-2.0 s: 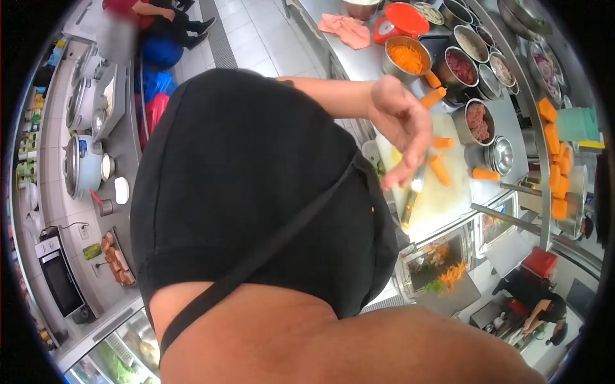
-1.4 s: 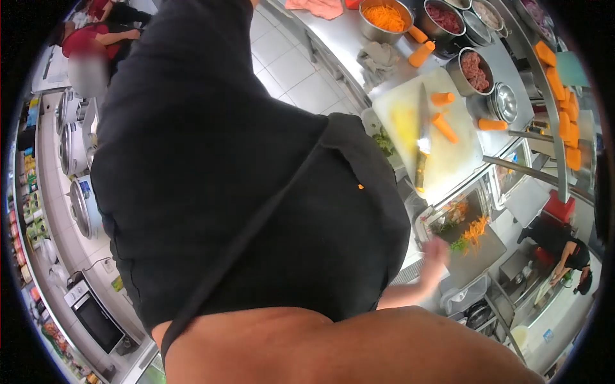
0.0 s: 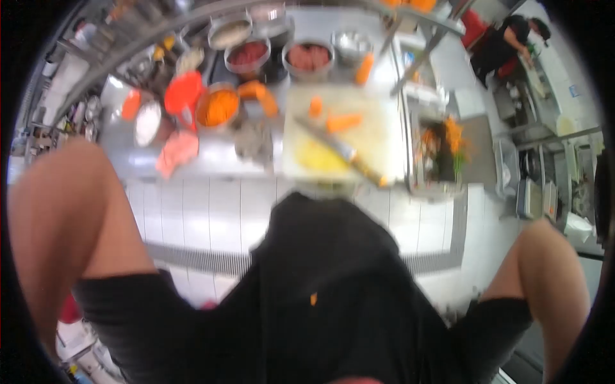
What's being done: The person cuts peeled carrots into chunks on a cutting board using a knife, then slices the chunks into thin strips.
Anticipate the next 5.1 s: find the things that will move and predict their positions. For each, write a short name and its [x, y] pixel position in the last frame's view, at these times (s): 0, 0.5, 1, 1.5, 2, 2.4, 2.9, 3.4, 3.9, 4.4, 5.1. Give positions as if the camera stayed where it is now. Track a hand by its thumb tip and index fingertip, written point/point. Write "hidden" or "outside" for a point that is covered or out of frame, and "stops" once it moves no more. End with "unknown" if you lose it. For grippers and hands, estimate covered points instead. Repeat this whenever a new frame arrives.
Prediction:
chef's knife with yellow handle: [341, 150] [341, 150] [341, 150] [338, 144] [376, 187] [380, 181] [380, 178] [378, 173] [379, 170] [359, 176] [350, 182]
short peeled carrot piece: [316, 107] [316, 107] [316, 107] [316, 107] [316, 107] [297, 113] [290, 118] [292, 125] stops
long peeled carrot piece: [344, 122] [344, 122] [344, 122] [344, 122] [344, 122] [344, 122] [344, 122] [344, 122] [335, 131] [336, 165] [336, 165]
right hand: [315, 318]/[299, 305] [348, 284]/[334, 268] [316, 296]/[307, 287] [355, 169]/[356, 150] [384, 214]/[388, 209] [382, 207]/[388, 196] [382, 205]/[388, 194] [380, 201]/[386, 193] [379, 200]/[384, 192] [370, 208]/[371, 201] [371, 211]/[372, 209]

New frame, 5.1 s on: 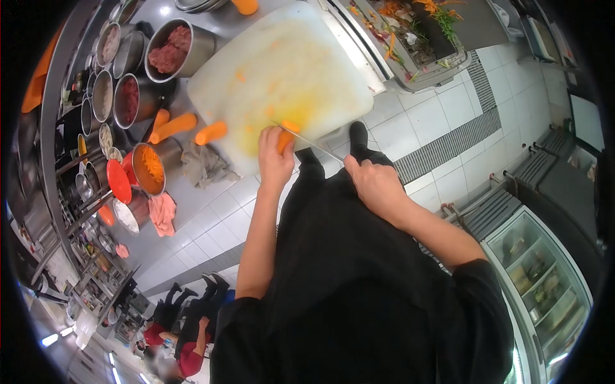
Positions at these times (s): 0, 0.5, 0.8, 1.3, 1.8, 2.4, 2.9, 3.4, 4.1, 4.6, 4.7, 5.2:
chef's knife with yellow handle: [315, 146] [302, 135] [288, 126] [307, 100] [309, 108] [302, 136] [300, 137] [303, 135] [297, 130] [293, 120] [293, 121] [298, 127]
long peeled carrot piece: [286, 137] [286, 137] [283, 135] [279, 129] [280, 125] [285, 128] [281, 130] [285, 122] [287, 120] [276, 134] [274, 134] [270, 142]
left hand: [290, 142]/[283, 129] [289, 142]/[283, 128] [287, 142]/[280, 128] [274, 130]/[258, 123] [282, 138]/[267, 126] [282, 143]/[274, 133] [260, 144]/[261, 137] [275, 132]/[276, 126] [276, 133]/[277, 124] [279, 146]/[262, 136] stops
right hand: [359, 172]/[359, 169] [345, 163]/[340, 154] [329, 148]/[324, 140] [341, 123]/[337, 112] [344, 137]/[341, 128] [344, 166]/[341, 157] [345, 168]/[341, 159] [346, 167]/[342, 159] [337, 158]/[331, 149] [333, 141]/[327, 133] [335, 143]/[329, 134] [339, 152]/[334, 141]

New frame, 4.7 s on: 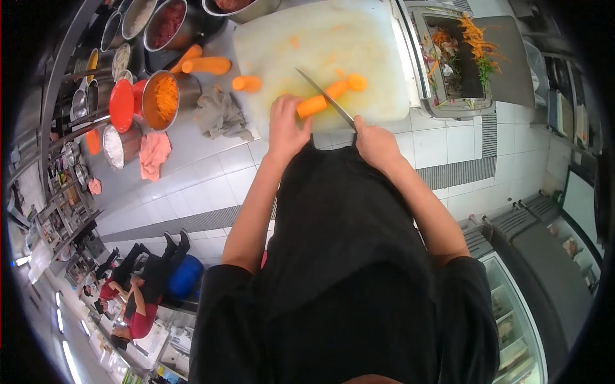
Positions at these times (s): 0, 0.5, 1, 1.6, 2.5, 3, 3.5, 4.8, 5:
chef's knife with yellow handle: [332, 102] [334, 109] [335, 113] [342, 132] [326, 109] [328, 110] [326, 114] [330, 120] [334, 127]
long peeled carrot piece: [311, 107] [305, 113] [312, 118] [312, 117] [303, 113] [303, 116] [307, 119] stops
left hand: [313, 118]/[303, 101] [314, 118]/[302, 104] [316, 123]/[309, 107] [315, 121]/[311, 109] [309, 121]/[296, 104] [309, 123]/[294, 108] [310, 127]/[302, 115] [311, 121]/[304, 109] [310, 121]/[305, 111]
right hand: [364, 136]/[360, 126] [365, 145]/[363, 134] [368, 150]/[365, 139] [374, 164]/[373, 158] [362, 144]/[358, 131] [362, 146]/[358, 133] [360, 149]/[356, 136] [364, 154]/[364, 144] [367, 157]/[365, 150]

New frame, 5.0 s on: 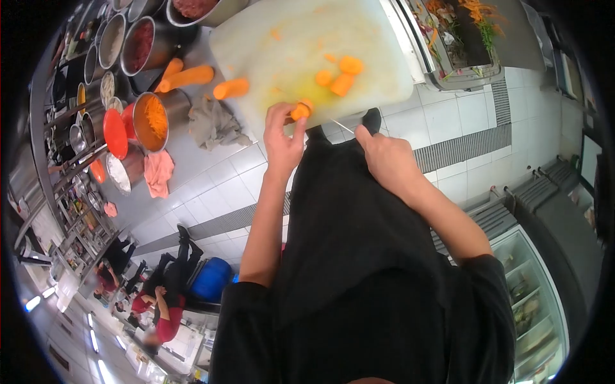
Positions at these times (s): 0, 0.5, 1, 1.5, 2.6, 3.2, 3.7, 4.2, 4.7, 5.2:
chef's knife with yellow handle: [332, 119] [324, 118] [319, 112] [322, 105] [316, 105] [322, 98] [328, 111] [326, 110] [307, 98] [327, 90]
long peeled carrot piece: [301, 111] [304, 107] [304, 107] [303, 109] [303, 110] [307, 104] [309, 104] [310, 105] [310, 106] [292, 102]
left hand: [303, 118]/[297, 107] [303, 117]/[299, 105] [302, 117]/[297, 105] [303, 117]/[298, 106] [304, 117]/[297, 104] [301, 103]/[298, 98] [302, 102]/[300, 96] [302, 103]/[299, 97] [303, 103]/[300, 97] [292, 101]/[290, 95]
right hand: [373, 148]/[370, 140] [384, 150]/[379, 144] [379, 141]/[373, 134] [368, 128]/[362, 119] [359, 123]/[353, 113] [371, 131]/[364, 120] [379, 145]/[373, 136] [372, 139]/[368, 131] [353, 126]/[346, 114] [367, 123]/[360, 109]

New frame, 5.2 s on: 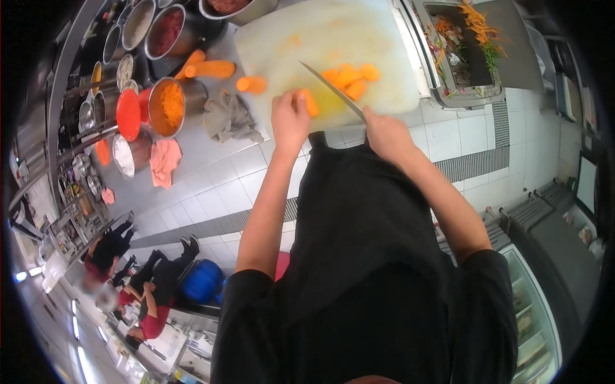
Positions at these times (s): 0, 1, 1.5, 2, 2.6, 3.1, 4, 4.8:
chef's knife with yellow handle: [341, 96] [345, 120] [345, 110] [348, 116] [342, 109] [345, 119] [345, 121] [341, 111]
long peeled carrot piece: [308, 103] [324, 113] [329, 112] [328, 113] [326, 109] [331, 112] stops
left hand: [309, 102]/[307, 96] [316, 110]/[315, 102] [331, 116]/[330, 103] [331, 116]/[330, 103] [319, 111]/[317, 103] [324, 109]/[325, 104] stops
right hand: [376, 130]/[370, 116] [375, 155]/[374, 145] [379, 148]/[378, 138] [385, 152]/[381, 142] [377, 145]/[374, 135] [382, 157]/[381, 150] [378, 161]/[379, 155] [367, 144]/[366, 136]

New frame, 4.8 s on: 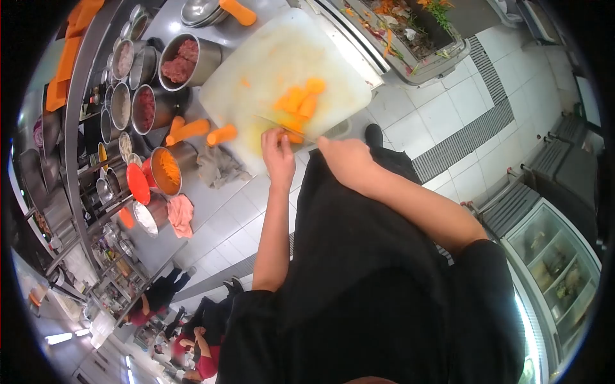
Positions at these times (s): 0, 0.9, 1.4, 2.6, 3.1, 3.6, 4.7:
chef's knife with yellow handle: [297, 132] [285, 127] [298, 120] [296, 121] [298, 130] [299, 139] [282, 130]
long peeled carrot piece: [292, 137] [292, 136] [280, 134] [280, 132] [280, 137] stops
left hand: [284, 136]/[283, 132] [284, 136]/[281, 131] [285, 146]/[266, 133] [282, 140]/[270, 125] [289, 146]/[277, 135] stops
right hand: [332, 153]/[328, 146] [325, 146]/[319, 139] [339, 140]/[328, 128] [340, 139]/[332, 131] [341, 149]/[332, 139] [346, 160]/[340, 153] [319, 147]/[315, 140]

